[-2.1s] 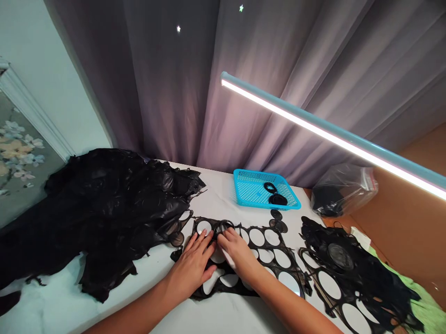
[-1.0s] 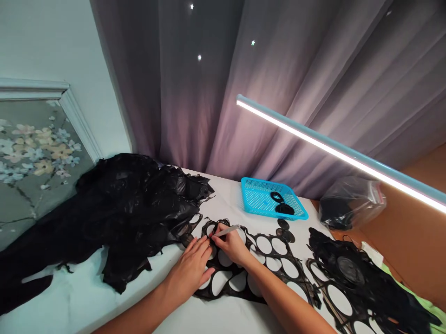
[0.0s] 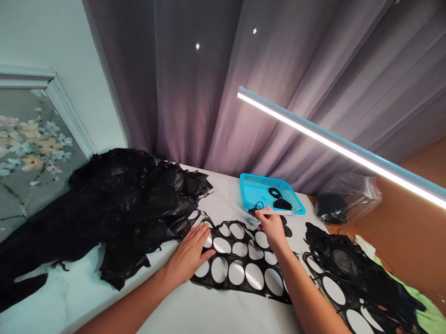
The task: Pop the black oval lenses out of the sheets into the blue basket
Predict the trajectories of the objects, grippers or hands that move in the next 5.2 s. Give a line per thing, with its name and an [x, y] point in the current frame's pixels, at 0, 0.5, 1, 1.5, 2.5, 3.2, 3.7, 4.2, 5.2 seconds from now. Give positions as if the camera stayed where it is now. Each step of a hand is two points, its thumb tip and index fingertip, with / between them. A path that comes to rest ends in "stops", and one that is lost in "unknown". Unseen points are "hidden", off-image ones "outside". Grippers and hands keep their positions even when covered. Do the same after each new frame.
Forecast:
white-handled tweezers: [277, 213] [232, 232] [225, 241] [223, 247] [246, 232] [219, 271] [221, 268] [219, 275] [219, 273]
bunch of thin black rings: [256, 210] [219, 235] [216, 237] [213, 236] [228, 240] [206, 260] stops
left hand: [213, 250]/[215, 232] [198, 281]/[205, 262] [204, 279]/[209, 264] [204, 282]/[210, 269] [192, 290]/[203, 277] [190, 302]/[199, 280] stops
right hand: [256, 209]/[260, 215] [216, 239]/[222, 242] [211, 248]/[215, 253] [210, 249]/[213, 255] [229, 235]/[234, 239] [204, 277]/[209, 281] stops

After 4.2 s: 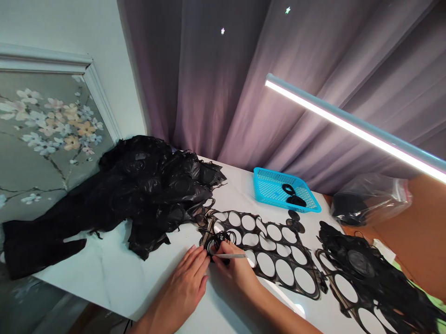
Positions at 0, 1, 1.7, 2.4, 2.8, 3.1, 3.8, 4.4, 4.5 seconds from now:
white-handled tweezers: [231, 256] [231, 255] [233, 254] [228, 278] [262, 232] [328, 230] [333, 235] [327, 233] [328, 232]
bunch of thin black rings: [219, 242] [218, 244] [218, 244] [217, 243] [235, 234] [294, 219] [314, 241] [311, 233] [311, 232]
left hand: [205, 275]/[214, 257] [205, 276]/[213, 259] [204, 276]/[212, 260] [202, 274]/[213, 259] [203, 269]/[214, 257] [213, 254]/[218, 257] [307, 225]/[308, 229] [310, 223]/[304, 230] [312, 225]/[305, 228]
right hand: [218, 257]/[221, 262] [216, 256]/[221, 262] [217, 256]/[221, 261] [219, 254]/[219, 261] [242, 230]/[249, 239] [295, 219]/[301, 229] [321, 232]/[318, 237] stops

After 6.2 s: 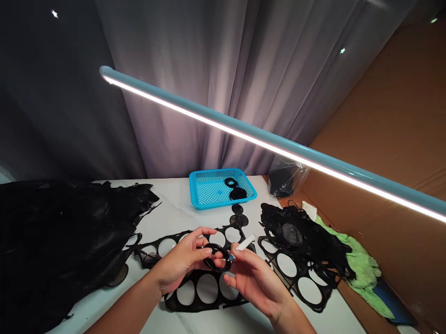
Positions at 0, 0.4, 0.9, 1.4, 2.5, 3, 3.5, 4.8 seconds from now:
white-handled tweezers: [243, 246] [249, 242] [242, 280] [229, 327] hidden hidden [236, 270] [245, 224]
black sheet with empty oval holes: [202, 265] [202, 265] [202, 265] [202, 265] [202, 265] [202, 265] [206, 267] outside
bunch of thin black rings: [217, 256] [214, 249] [201, 255] [189, 253] [234, 175] [233, 176] [230, 185] [230, 185]
left hand: [216, 250]/[219, 234] [207, 234]/[212, 228] [212, 240]/[213, 237] [195, 232]/[203, 223] [240, 171]/[237, 168] [237, 170]/[234, 166] [172, 173]/[171, 172] [51, 242]/[62, 242]
right hand: [234, 250]/[233, 253] [243, 242]/[242, 244] [218, 295]/[218, 297] [214, 323]/[212, 326] unknown

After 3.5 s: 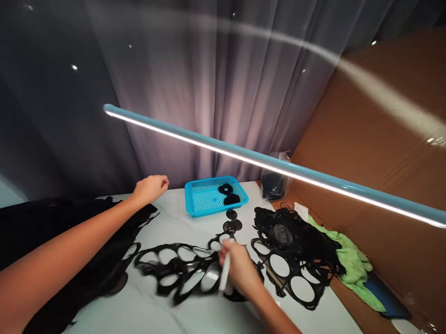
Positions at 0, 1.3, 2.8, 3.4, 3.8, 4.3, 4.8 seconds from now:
white-handled tweezers: [225, 272] [238, 230] hidden [219, 248] [177, 263] [236, 245] [258, 288]
black sheet with empty oval holes: [195, 269] [284, 250] stops
black sheet filled with dark oval lenses: hidden hidden outside [62, 290] [135, 303] [177, 257] [192, 273]
left hand: [167, 185]/[166, 185] [60, 252]/[69, 253] outside unknown
right hand: [228, 252]/[235, 255] [237, 226]/[239, 227] unknown

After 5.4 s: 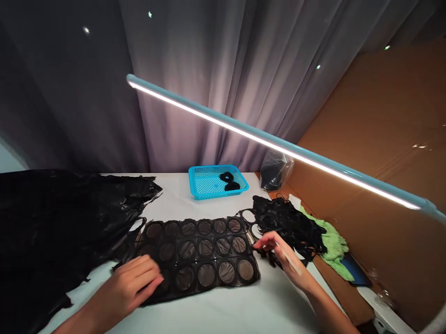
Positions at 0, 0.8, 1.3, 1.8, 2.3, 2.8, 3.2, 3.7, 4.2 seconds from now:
white-handled tweezers: [289, 260] [257, 240] [251, 263] [250, 220] [249, 216] [245, 226] [254, 207] [242, 212] [233, 222]
left hand: [160, 279]/[165, 284] [227, 268]/[240, 254] [227, 266]/[241, 253] [231, 270]/[239, 246] [231, 271]/[238, 244] [230, 272]/[237, 244] [227, 266]/[231, 240] [217, 259]/[221, 237] [217, 259]/[221, 237]
right hand: [275, 248]/[260, 244] [244, 245]/[248, 249] [242, 251]/[242, 254] [239, 222]/[242, 227] [237, 226]/[238, 227] [236, 228]/[237, 230] [247, 204]/[246, 208] [237, 210]/[234, 212] [222, 229]/[223, 232]

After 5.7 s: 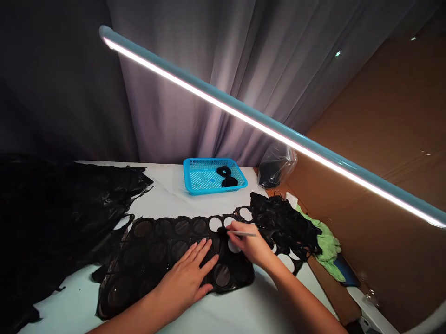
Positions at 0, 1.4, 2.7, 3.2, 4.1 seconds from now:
white-handled tweezers: [242, 234] [256, 233] [261, 269] [261, 269] [258, 303]
left hand: [212, 279]/[220, 256] [208, 282]/[222, 262] [221, 304]/[243, 287] stops
right hand: [232, 232]/[231, 235] [246, 229]/[242, 232] [247, 277]/[249, 280] [246, 276]/[247, 280] [245, 279]/[242, 281]

